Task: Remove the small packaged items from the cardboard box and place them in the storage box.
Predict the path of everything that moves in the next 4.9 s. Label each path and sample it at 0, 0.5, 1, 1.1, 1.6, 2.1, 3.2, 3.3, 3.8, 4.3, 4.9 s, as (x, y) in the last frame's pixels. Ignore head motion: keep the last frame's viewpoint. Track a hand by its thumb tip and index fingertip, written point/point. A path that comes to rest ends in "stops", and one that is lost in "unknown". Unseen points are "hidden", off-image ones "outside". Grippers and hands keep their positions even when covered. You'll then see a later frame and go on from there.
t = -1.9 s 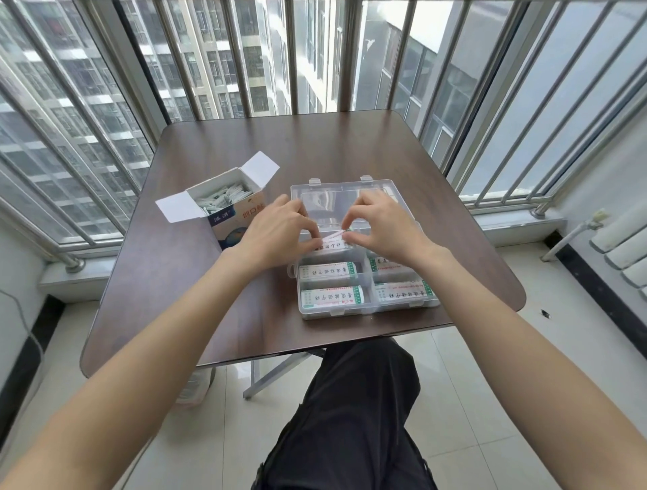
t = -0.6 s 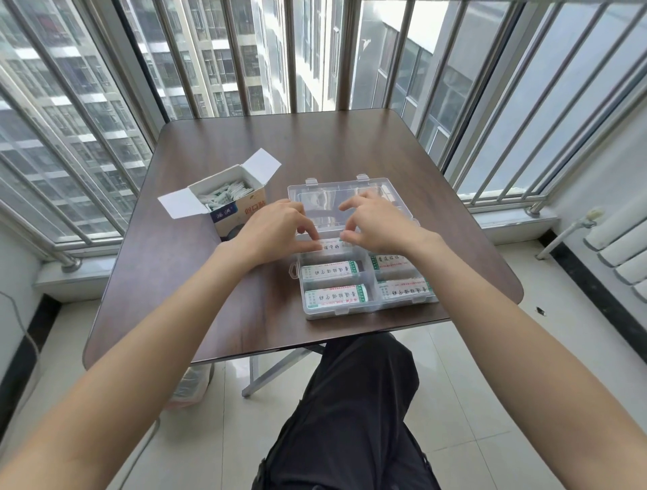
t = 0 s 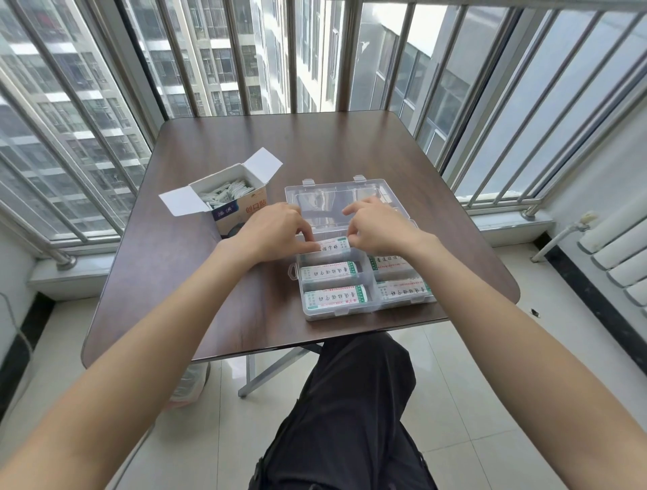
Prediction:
open blue and white cardboard box: (234, 205) (234, 205) (235, 217) (235, 219) (235, 217) (236, 215) (237, 200) stops
white and green wrapped bandage: hidden hidden hidden hidden hidden (239, 154) (363, 217) (366, 225) (321, 248) (325, 247) hidden
bunch of wrapped bandages: hidden hidden hidden hidden (230, 184) (245, 175) (300, 207) (297, 216) (294, 221) (322, 217) (328, 232)
left hand: (324, 243)/(315, 241) (292, 214)/(286, 215) (228, 220)/(191, 174) (230, 220)/(198, 178) (230, 219)/(201, 178) (229, 212)/(199, 171) (289, 207)/(288, 209) (287, 213)/(288, 220) (280, 217)/(284, 222) (320, 223)/(315, 212) (313, 225)/(318, 219)
right hand: (354, 232)/(351, 241) (336, 196)/(322, 192) (229, 197)/(223, 185) (220, 205)/(215, 194) (238, 170)/(235, 159) (248, 145)/(258, 150) (371, 213)/(373, 202) (375, 218)/(376, 214) (326, 236)/(330, 233) (334, 230)/(334, 190) (349, 237)/(343, 203)

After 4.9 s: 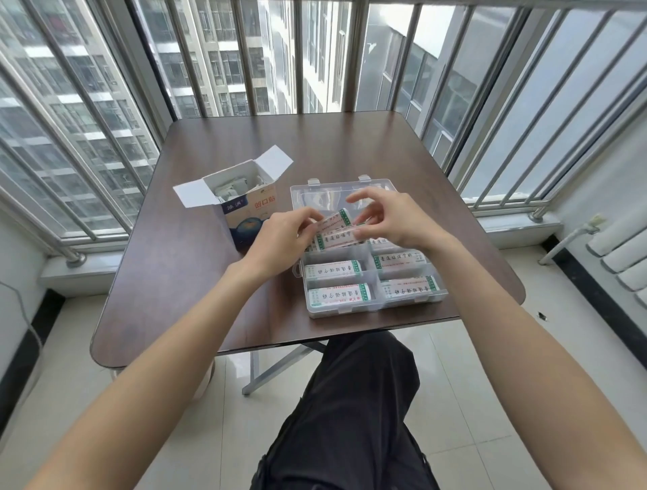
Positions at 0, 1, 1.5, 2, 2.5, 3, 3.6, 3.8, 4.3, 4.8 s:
open blue and white cardboard box: (245, 202) (245, 202) (245, 202) (245, 202) (248, 214) (246, 220) (237, 206) stops
bunch of wrapped bandages: (333, 230) (328, 241) (332, 244) (326, 244) stops
bunch of wrapped bandages: hidden hidden hidden hidden hidden (241, 183) (259, 152) (300, 206) (328, 234) (279, 224)
left hand: (318, 223)/(322, 218) (323, 234)/(315, 232) (326, 239)/(317, 236) (319, 226)/(309, 229) (243, 216)/(213, 167) (244, 222)/(213, 173) (228, 158)/(217, 124) (291, 201)/(307, 202) (329, 232)/(338, 232) (277, 223)/(286, 226)
right hand: (353, 235)/(347, 202) (331, 235)/(333, 232) (341, 224)/(351, 232) (344, 197)/(353, 209) (232, 198)/(233, 187) (236, 161)/(246, 162) (276, 136)/(280, 134) (318, 195)/(319, 194) (345, 231)/(354, 208) (357, 226)/(359, 227)

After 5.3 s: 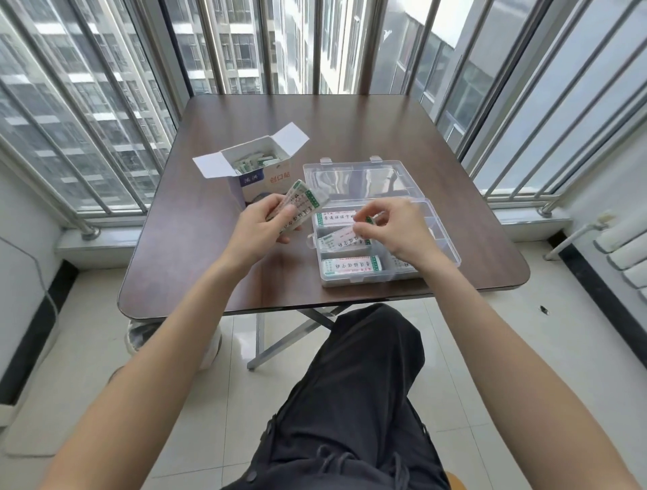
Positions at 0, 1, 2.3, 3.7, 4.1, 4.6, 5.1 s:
open blue and white cardboard box: (260, 173) (260, 173) (260, 173) (260, 173) (263, 184) (266, 186) (269, 187)
bunch of wrapped bandages: (296, 205) (297, 193) (348, 237) stops
left hand: (293, 204)/(301, 203) (290, 192)/(298, 189) (338, 223)/(334, 223) (280, 176)/(265, 147) (265, 196)/(234, 146) (266, 199)/(239, 148) (270, 199)/(243, 146)
right hand: (353, 225)/(354, 220) (361, 218)/(357, 214) (362, 225)/(362, 228) (334, 159)/(325, 151) (258, 166)/(262, 151) (264, 163)/(246, 156) (268, 180)/(266, 167)

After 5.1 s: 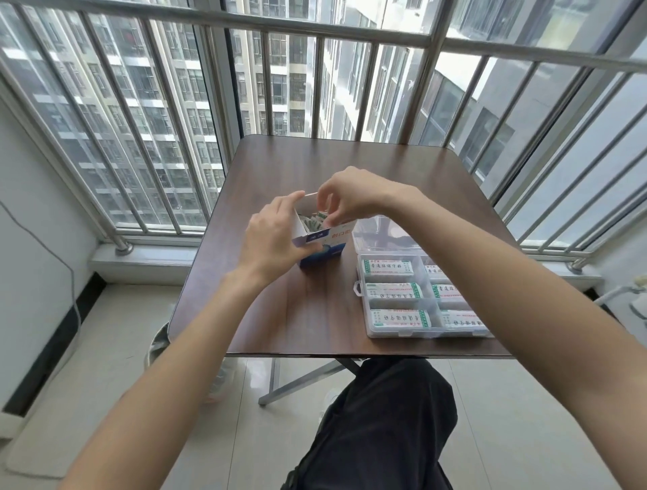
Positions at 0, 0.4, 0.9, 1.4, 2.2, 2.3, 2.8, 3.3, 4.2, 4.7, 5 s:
open blue and white cardboard box: (323, 232) (323, 231) (322, 230) (307, 232) (310, 226) stops
bunch of wrapped bandages: hidden hidden (321, 204) (334, 169) (397, 235) (400, 247) (359, 257) (372, 259) (397, 266) stops
white and green wrapped bandage: hidden hidden hidden hidden hidden hidden (391, 303) (395, 315) stops
white and green wrapped bandage: hidden hidden hidden hidden hidden hidden hidden hidden (437, 261) (458, 286) (455, 291)
left hand: (322, 243)/(301, 191) (323, 253)/(307, 198) (320, 248)/(302, 195) (315, 241)/(286, 177) (392, 249)/(397, 250) (398, 263)/(402, 260) (363, 271)/(365, 261) (380, 276)/(377, 263) (411, 276)/(410, 267) (396, 271)/(403, 264) (401, 272)/(404, 266)
right hand: (323, 225)/(320, 212) (335, 224)/(328, 215) (313, 207)/(323, 206) (354, 164)/(354, 166) (402, 241)/(404, 226) (415, 256)/(423, 235) (397, 302)/(404, 300) (392, 290)/(398, 290) (456, 260)/(456, 260) (468, 279)/(471, 277) (469, 268)/(471, 268)

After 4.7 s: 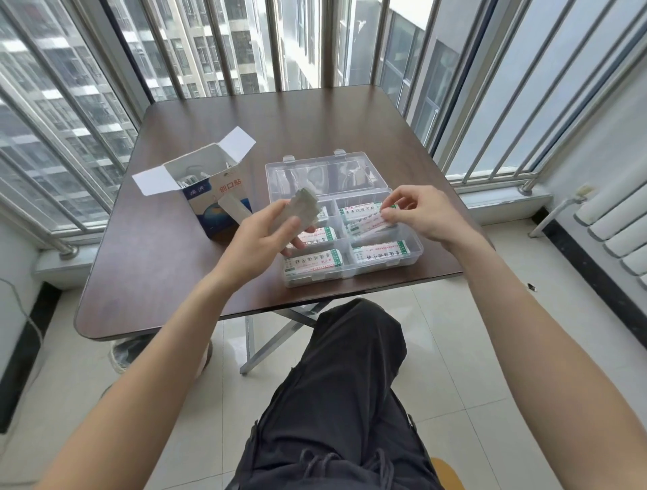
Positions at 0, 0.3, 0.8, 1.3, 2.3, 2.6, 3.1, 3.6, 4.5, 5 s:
bunch of wrapped bandages: (299, 210) (302, 210) (318, 230) (313, 252) (311, 261) (306, 263) (317, 262) (316, 260) (311, 263) (311, 263)
left hand: (298, 217)/(307, 209) (302, 217)/(307, 211) (324, 248)/(319, 207) (304, 251)/(305, 244) (290, 264)/(295, 246) (289, 245)/(302, 238) (311, 261)/(309, 249) (309, 261)/(308, 249) (243, 218)/(255, 203) (246, 188)/(252, 197)
right hand: (380, 214)/(382, 211) (377, 202)/(382, 202) (332, 226)/(331, 214) (324, 245)/(324, 243) (323, 251)/(324, 252) (315, 252)/(317, 252) (344, 240)/(336, 242) (339, 238)/(339, 240) (300, 230)/(301, 219) (301, 195)/(301, 196)

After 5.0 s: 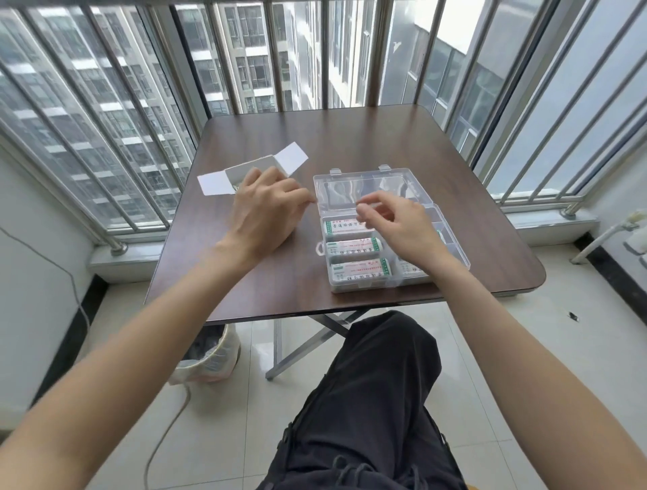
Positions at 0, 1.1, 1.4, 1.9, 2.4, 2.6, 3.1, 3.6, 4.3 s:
open blue and white cardboard box: (256, 174) (256, 174) (256, 174) (259, 189) (263, 177) (267, 182) (259, 196) stops
bunch of wrapped bandages: hidden hidden hidden hidden hidden hidden (274, 156) (300, 164) (377, 190)
white and green wrapped bandage: hidden hidden hidden hidden hidden hidden (255, 135) (289, 139) (402, 152)
left hand: (305, 196)/(309, 204) (384, 216)/(389, 216) (345, 180)/(348, 172) (254, 206)/(235, 159) (262, 208)/(246, 157) (265, 213)/(248, 162) (257, 206)/(229, 160) (261, 163)/(235, 118) (371, 197)/(375, 180)
right hand: (356, 205)/(354, 206) (419, 207)/(415, 211) (380, 172)/(373, 172) (268, 162)/(267, 165) (269, 172)/(262, 169) (271, 164)/(282, 166) (285, 125)/(284, 128) (319, 142)/(320, 143) (426, 165)/(422, 162)

